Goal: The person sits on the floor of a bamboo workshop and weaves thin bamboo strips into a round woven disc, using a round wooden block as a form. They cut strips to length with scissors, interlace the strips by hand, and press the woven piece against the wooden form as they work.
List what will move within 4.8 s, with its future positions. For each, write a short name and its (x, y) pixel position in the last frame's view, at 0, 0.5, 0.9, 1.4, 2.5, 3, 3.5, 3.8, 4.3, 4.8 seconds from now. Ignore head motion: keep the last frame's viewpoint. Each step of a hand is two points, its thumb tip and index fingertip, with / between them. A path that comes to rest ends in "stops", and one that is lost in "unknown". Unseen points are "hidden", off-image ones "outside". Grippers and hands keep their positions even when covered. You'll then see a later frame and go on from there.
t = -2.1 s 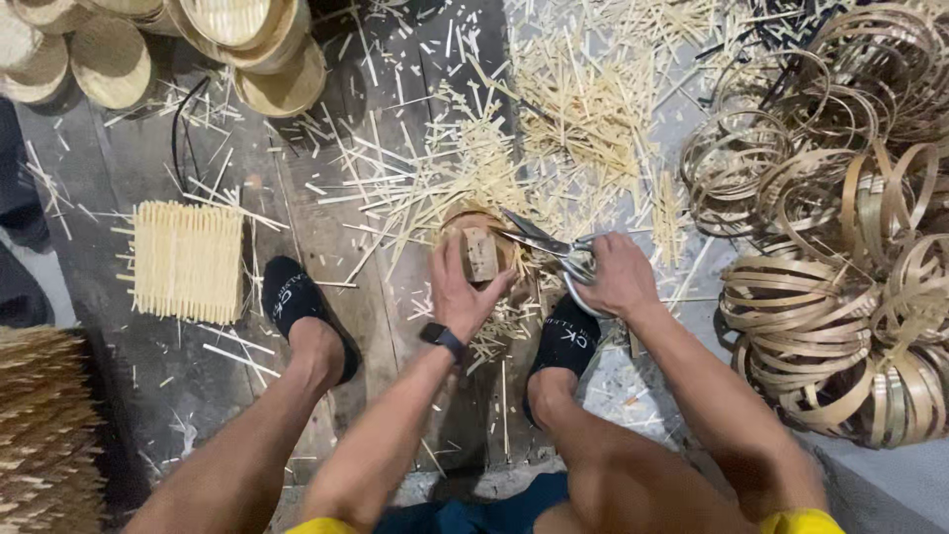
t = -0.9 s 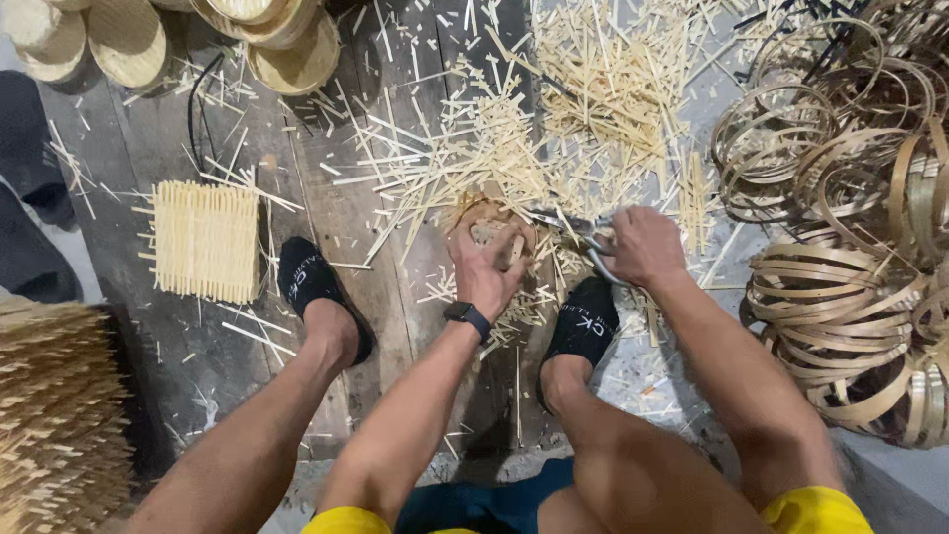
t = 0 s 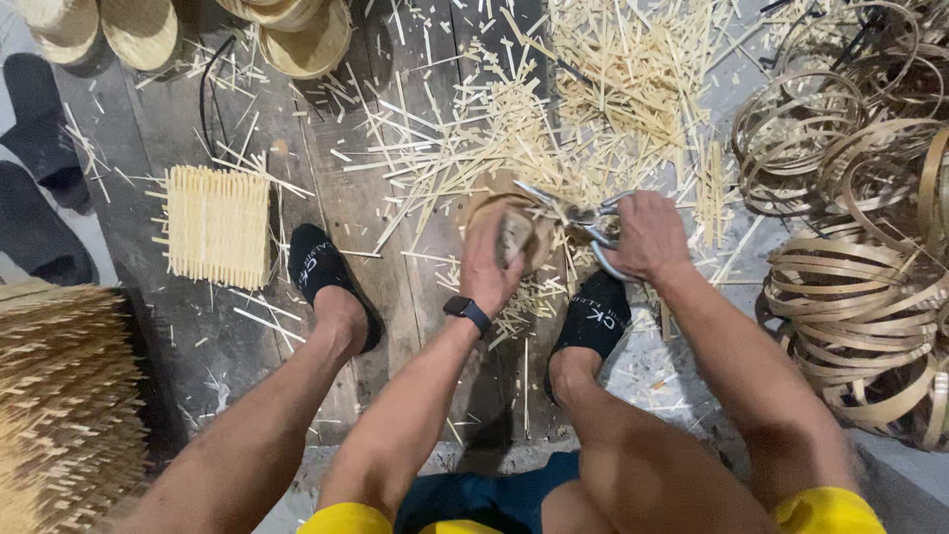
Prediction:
metal scissors: (580, 220) (570, 217) (570, 215) (573, 218) (637, 181) stops
round wooden form with handle: (510, 234) (513, 236) (504, 231) (505, 236) (516, 271) (506, 248) (519, 251) (528, 251) (554, 242) (510, 236)
round woven bamboo disc: (509, 231) (512, 234) (502, 229) (504, 234) (519, 265) (503, 251) (501, 238) (492, 245) outside outside
left hand: (519, 254)/(498, 202) (510, 259)/(522, 206) (522, 257)/(505, 204) (508, 272)/(528, 221) (499, 223)/(496, 218) (486, 264)/(493, 258) (513, 231)/(505, 225) (483, 204)/(487, 208) (282, 60)/(323, 61) (482, 214)/(476, 205)
right hand: (600, 239)/(628, 216) (590, 236)/(618, 220) (593, 239)/(622, 225) (594, 239)/(621, 223) (545, 241)/(551, 244) (542, 260)/(547, 262) (529, 251)/(526, 253) (537, 240)/(536, 238) (573, 234)/(553, 222) (542, 226)/(535, 231)

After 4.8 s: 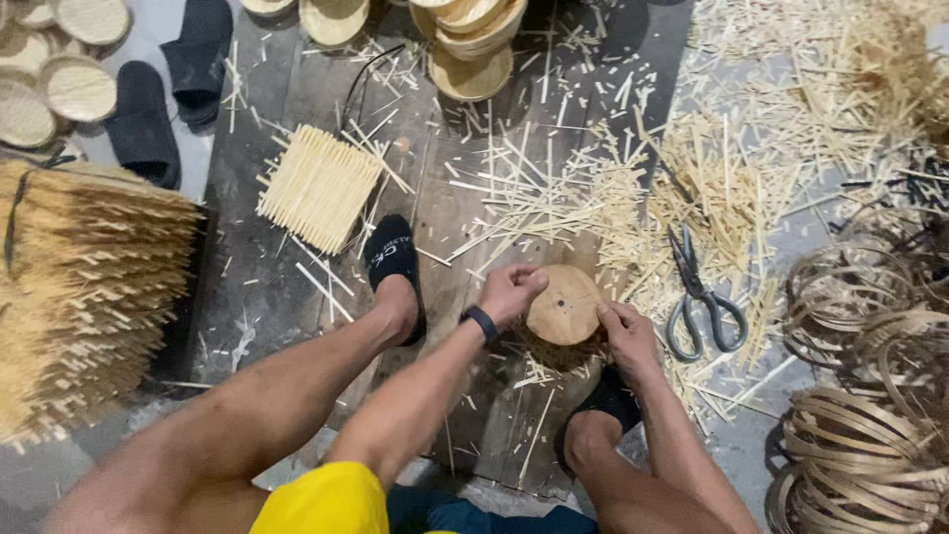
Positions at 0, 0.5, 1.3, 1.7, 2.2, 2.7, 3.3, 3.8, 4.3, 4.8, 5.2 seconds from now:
woven bamboo mat: (319, 187) (321, 179) (544, 298) (534, 303) (522, 306) (515, 301) (558, 314) stops
thin bamboo ring: hidden hidden hidden hidden hidden hidden (697, 354) (619, 404) (601, 357) (574, 315) (572, 296)
small bundle of bamboo rings: hidden hidden hidden (843, 321) (843, 321) (788, 325) stops
left hand: (546, 276)/(540, 266) (353, 224)/(325, 202) (528, 359)/(551, 333) (501, 298)/(489, 288) (493, 303)/(484, 281) (490, 300)/(462, 262) (616, 270)/(642, 264) (588, 231)/(607, 310) (575, 230)/(587, 286) (561, 239)/(544, 263) (537, 226)/(540, 261)
right hand: (598, 306)/(586, 308) (598, 325)/(586, 330) (579, 314)/(590, 306) (573, 321)/(585, 310) (756, 343)/(812, 339) (759, 352)/(767, 342) (762, 400)/(743, 375) (609, 344)/(615, 326) (589, 307)/(604, 280) (646, 270)/(637, 297) (654, 273)/(623, 283)

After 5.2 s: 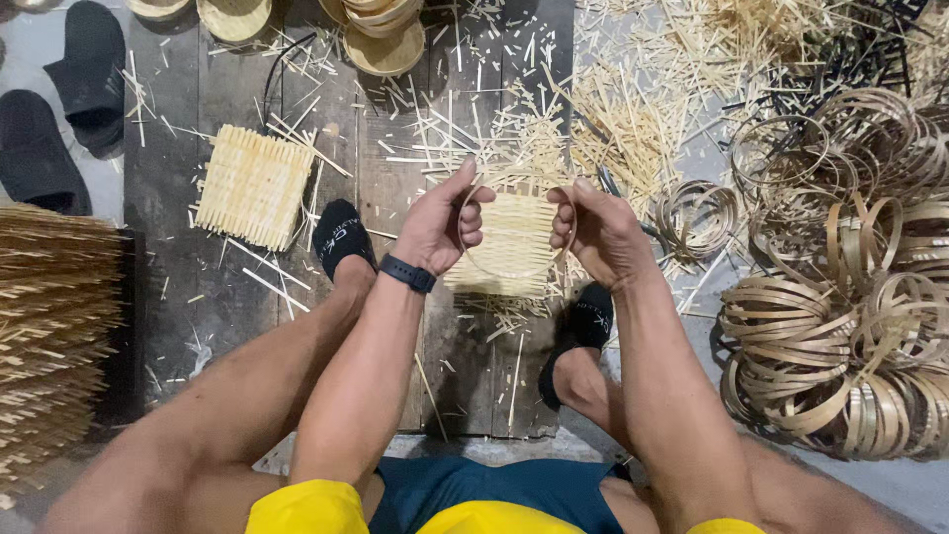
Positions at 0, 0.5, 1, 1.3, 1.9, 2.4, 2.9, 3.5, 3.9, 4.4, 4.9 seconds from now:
thin bamboo ring: (516, 223) (510, 232) (498, 250) (494, 253) (495, 253) (497, 254) (504, 262) (503, 263) (499, 259) (499, 262) hidden
left hand: (472, 165)/(482, 198) (466, 185)/(471, 208) (458, 242)/(455, 233) (455, 243)/(449, 235) (458, 244)/(452, 235) (460, 247)/(452, 238) (512, 224)/(513, 216) (506, 220)/(504, 219) (505, 215)/(502, 216) (503, 217)/(497, 223) (495, 276)/(497, 272)
right hand: (580, 183)/(557, 201) (558, 205)/(548, 205) (536, 247)/(544, 237) (532, 249)/(539, 242) (534, 249)/(539, 241) (535, 248)/(541, 240) (491, 295)/(487, 313) (494, 294)/(492, 300) (532, 259)/(529, 261) (533, 241)/(536, 247) (686, 254)/(688, 250)

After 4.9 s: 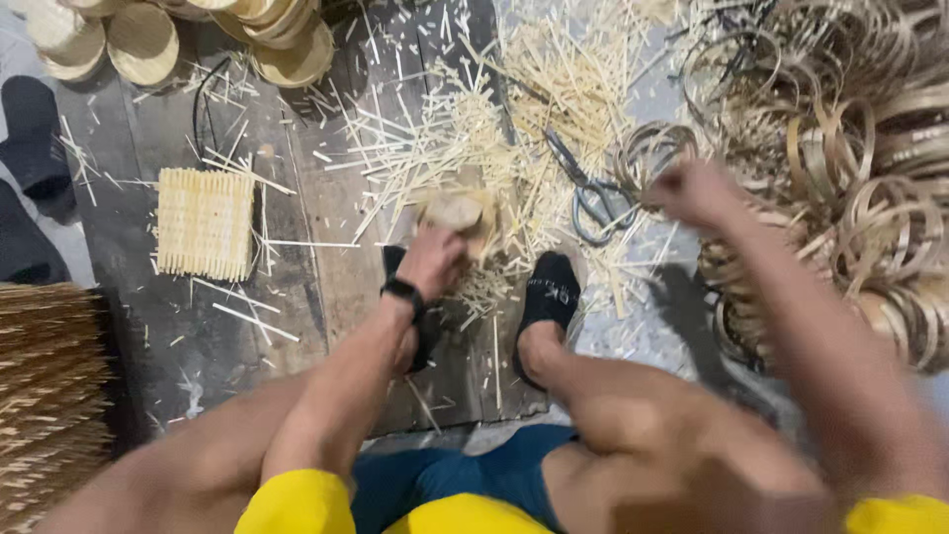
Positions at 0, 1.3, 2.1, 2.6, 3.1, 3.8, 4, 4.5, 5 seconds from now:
metal scissors: (583, 181) (543, 218) (543, 215) (534, 214) (538, 213) (530, 208) (531, 210) (525, 211) (539, 218)
round wooden form with handle: (454, 217) (474, 219) (471, 224) (474, 230) (471, 223) (474, 230) (469, 225) (473, 229) (461, 226)
woven bamboo mat: (463, 225) (472, 209) (468, 218) (473, 227) (469, 220) (471, 226) (465, 222) (470, 224) (459, 223)
left hand: (459, 257)/(459, 253) (489, 243)/(454, 207) (479, 251)/(473, 202) (499, 242)/(477, 199) (494, 244)/(476, 203) (491, 249)/(459, 206) (486, 248)/(462, 200) (480, 250)/(462, 209) (487, 249)/(474, 213)
right hand: (650, 197)/(653, 191) (565, 236)/(583, 224) (565, 230)/(575, 212) (557, 238)/(579, 223) (565, 227)/(575, 216) (551, 236)/(573, 210) (554, 229)/(568, 213) (555, 233)/(567, 219) (560, 233)/(574, 227)

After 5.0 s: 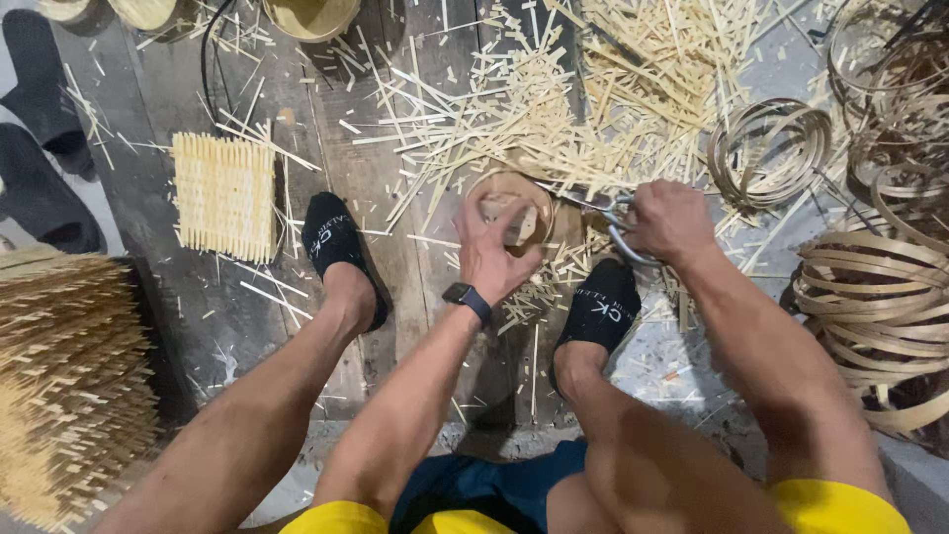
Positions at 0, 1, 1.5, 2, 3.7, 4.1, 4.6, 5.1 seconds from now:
metal scissors: (605, 209) (610, 199) (655, 156) stops
round wooden form with handle: (510, 215) (514, 217) (520, 236) (521, 256) (574, 220) (542, 220) (508, 203) (510, 201)
woven bamboo mat: (509, 212) (515, 216) (523, 227) (526, 259) (323, 14) outside stops
woven bamboo mat: (224, 196) (224, 196) (224, 196) (224, 196) (224, 196) (224, 196) (224, 196) (234, 175)
left hand: (538, 244)/(527, 202) (522, 257)/(532, 238) (505, 199)/(505, 185) (503, 210)/(505, 206) (261, 33)/(311, 16) (507, 184)/(504, 204) (302, 157)/(258, 131) (243, 202)/(235, 188)
right hand: (626, 221)/(644, 213) (635, 226)/(649, 217) (608, 217)/(628, 187) (555, 231)/(558, 233) (608, 218)/(580, 197) (579, 217)/(552, 209) (547, 222)/(544, 225) (565, 222)/(556, 234)

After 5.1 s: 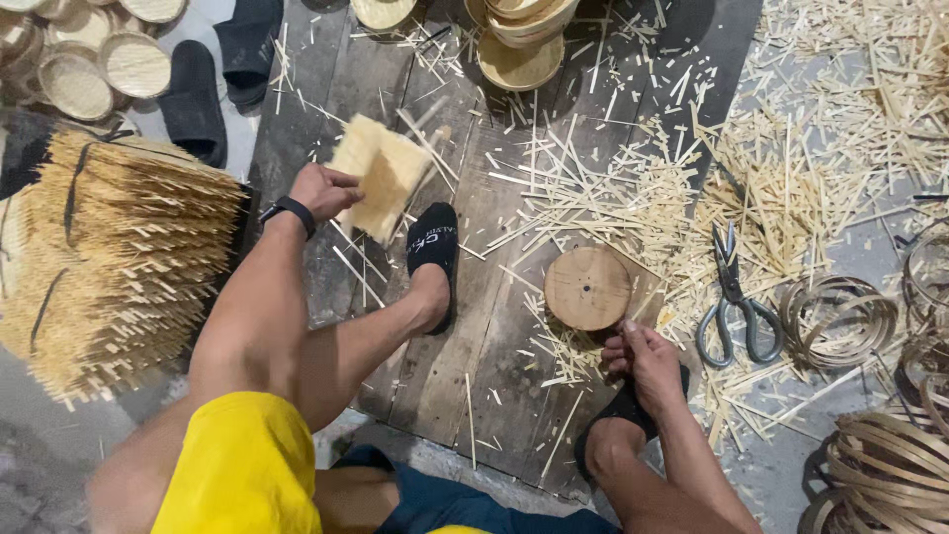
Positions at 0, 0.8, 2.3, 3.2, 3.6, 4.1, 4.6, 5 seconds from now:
woven bamboo mat: (378, 175) (582, 281) (598, 301) stops
thin bamboo ring: hidden hidden (840, 326) (665, 293) (632, 307) (613, 288) (587, 296) (585, 294)
left hand: (366, 197)/(363, 183) (564, 318)/(580, 315) (674, 306)/(690, 274) (632, 208)/(627, 265) (615, 229)/(602, 253) (583, 209)/(582, 226) (549, 276)/(544, 267) (547, 273)/(542, 264)
right hand: (631, 326)/(616, 332) (645, 307)/(631, 305) (846, 334)/(851, 311) (665, 277)/(691, 245) (722, 261)/(695, 292) (682, 289)/(675, 286) (630, 303)/(640, 298) (629, 300)/(638, 295)

